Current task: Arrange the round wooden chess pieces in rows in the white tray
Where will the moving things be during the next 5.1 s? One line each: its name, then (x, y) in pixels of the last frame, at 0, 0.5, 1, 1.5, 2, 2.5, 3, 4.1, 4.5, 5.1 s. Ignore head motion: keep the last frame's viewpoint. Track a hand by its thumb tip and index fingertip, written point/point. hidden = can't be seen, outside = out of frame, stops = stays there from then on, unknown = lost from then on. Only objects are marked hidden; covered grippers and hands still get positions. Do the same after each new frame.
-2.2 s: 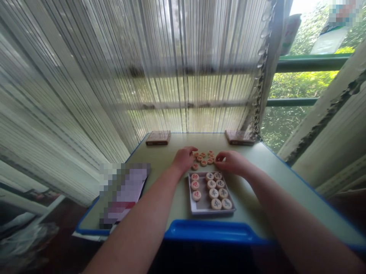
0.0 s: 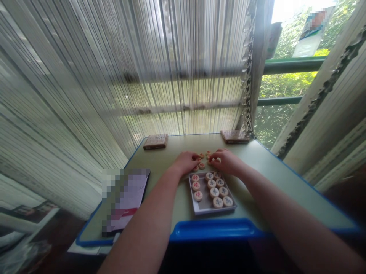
round wooden chess piece with red character: hidden hidden hidden hidden hidden hidden (199, 157) (203, 155) (187, 152) (194, 161)
left hand: (200, 162)/(201, 159) (196, 156)/(197, 155) (189, 156)/(194, 152) (192, 157)/(197, 155) (197, 156)/(200, 155) (199, 159)/(201, 158) (200, 158)/(201, 158) (205, 156)/(202, 153) (190, 152)/(187, 155) (196, 162)/(194, 157)
right hand: (211, 162)/(209, 162) (218, 159)/(218, 157) (214, 156)/(212, 152) (217, 154)/(214, 155) (214, 154)/(213, 153) (215, 154)/(214, 152) (214, 154)/(214, 154) (209, 154)/(206, 150) (218, 153)/(214, 150) (202, 164)/(199, 153)

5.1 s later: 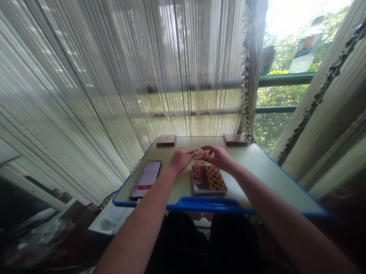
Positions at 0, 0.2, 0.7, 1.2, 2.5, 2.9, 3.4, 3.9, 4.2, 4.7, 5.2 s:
round wooden chess piece with red character: (196, 155) (192, 160) (197, 173) (195, 178) stops
left hand: (197, 154)/(196, 152) (195, 163)/(195, 160) (196, 178)/(198, 172) (191, 183)/(197, 176) (194, 183)/(197, 182) (195, 182)/(197, 181) (193, 180)/(197, 177) (189, 174)/(193, 171) (197, 155)/(198, 152) (211, 154)/(210, 154) (207, 154)/(210, 154)
right hand: (202, 157)/(200, 148) (197, 163)/(194, 159) (196, 177)/(195, 172) (199, 185)/(197, 181) (200, 180)/(202, 183) (201, 178)/(198, 175) (201, 178)/(196, 175) (202, 177)/(197, 176) (209, 159)/(204, 159) (213, 154)/(211, 153) (210, 154)/(211, 154)

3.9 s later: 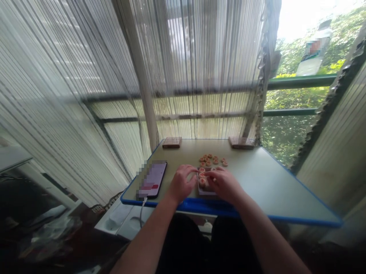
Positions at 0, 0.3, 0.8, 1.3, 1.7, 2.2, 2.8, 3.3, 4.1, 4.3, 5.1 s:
round wooden chess piece with red character: hidden hidden hidden (215, 156) (214, 155) (214, 154) (215, 157) (204, 189) stops
left hand: (195, 175)/(199, 172) (203, 156)/(205, 154) (217, 156)/(216, 156) (213, 156)/(216, 156) (213, 156)/(216, 156) (214, 155)/(214, 153) (213, 159)/(212, 155) (204, 194)/(203, 186) (206, 193)/(206, 186) stops
right hand: (208, 178)/(203, 177) (215, 161)/(210, 161) (220, 156)/(217, 156) (216, 156)/(217, 157) (214, 155)/(216, 157) (216, 154)/(216, 153) (218, 158)/(219, 156) (208, 189)/(208, 185) (207, 191)/(206, 186) (207, 191)/(207, 188) (210, 192)/(209, 191)

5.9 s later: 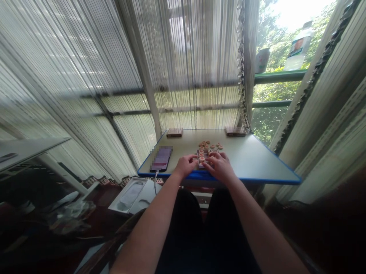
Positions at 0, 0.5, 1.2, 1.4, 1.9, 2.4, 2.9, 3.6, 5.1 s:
left hand: (197, 161)/(198, 158) (197, 162)/(197, 161) (196, 138)/(197, 139) (200, 136)/(201, 136) (204, 142)/(204, 143) (200, 143)/(203, 143) (200, 142)/(203, 140) (202, 142)/(203, 143) (203, 145)/(200, 145)
right hand: (203, 164)/(205, 162) (201, 165)/(204, 164) (212, 144)/(211, 145) (211, 140)/(209, 141) (208, 143)/(207, 144) (208, 143)/(207, 143) (211, 140)/(209, 141) (211, 142)/(209, 143) (217, 144)/(217, 143)

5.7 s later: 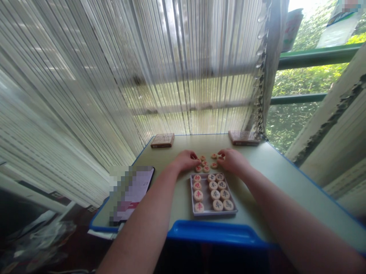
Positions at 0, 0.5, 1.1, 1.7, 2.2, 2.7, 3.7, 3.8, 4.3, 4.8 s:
left hand: (202, 163)/(198, 161) (204, 159)/(201, 159) (201, 164)/(201, 161) (201, 165)/(199, 163) (199, 169)/(200, 167) (205, 164)/(206, 162) stops
right hand: (219, 159)/(218, 155) (217, 157)/(216, 153) (219, 158)/(217, 158) (219, 160)/(223, 161) (213, 164)/(213, 163) (226, 168)/(227, 165) (221, 168)/(223, 165) (221, 165)/(222, 161) (218, 162)/(216, 159) (218, 157)/(216, 156)

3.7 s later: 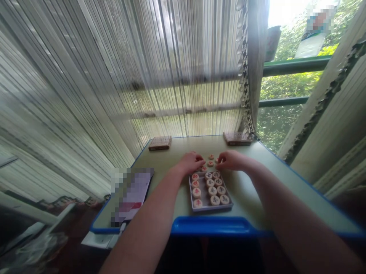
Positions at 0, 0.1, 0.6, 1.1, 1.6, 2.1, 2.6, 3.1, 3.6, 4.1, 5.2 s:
left hand: (205, 162)/(203, 161) (204, 159)/(203, 158) (206, 164)/(205, 162) (202, 160)/(204, 160) (204, 165)/(206, 163) (200, 160)/(204, 158) (196, 160)/(198, 157) (195, 161)/(197, 159) (200, 168)/(195, 167) (200, 169)/(197, 167) (199, 162)/(196, 163)
right hand: (218, 167)/(220, 164) (218, 164)/(219, 161) (215, 161)/(213, 159) (214, 157)/(213, 156) (214, 157)/(211, 157) (211, 158)/(214, 156) (212, 159)/(211, 157) (212, 165)/(211, 161) (219, 168)/(218, 167) (219, 169)/(218, 167) (219, 165)/(217, 163)

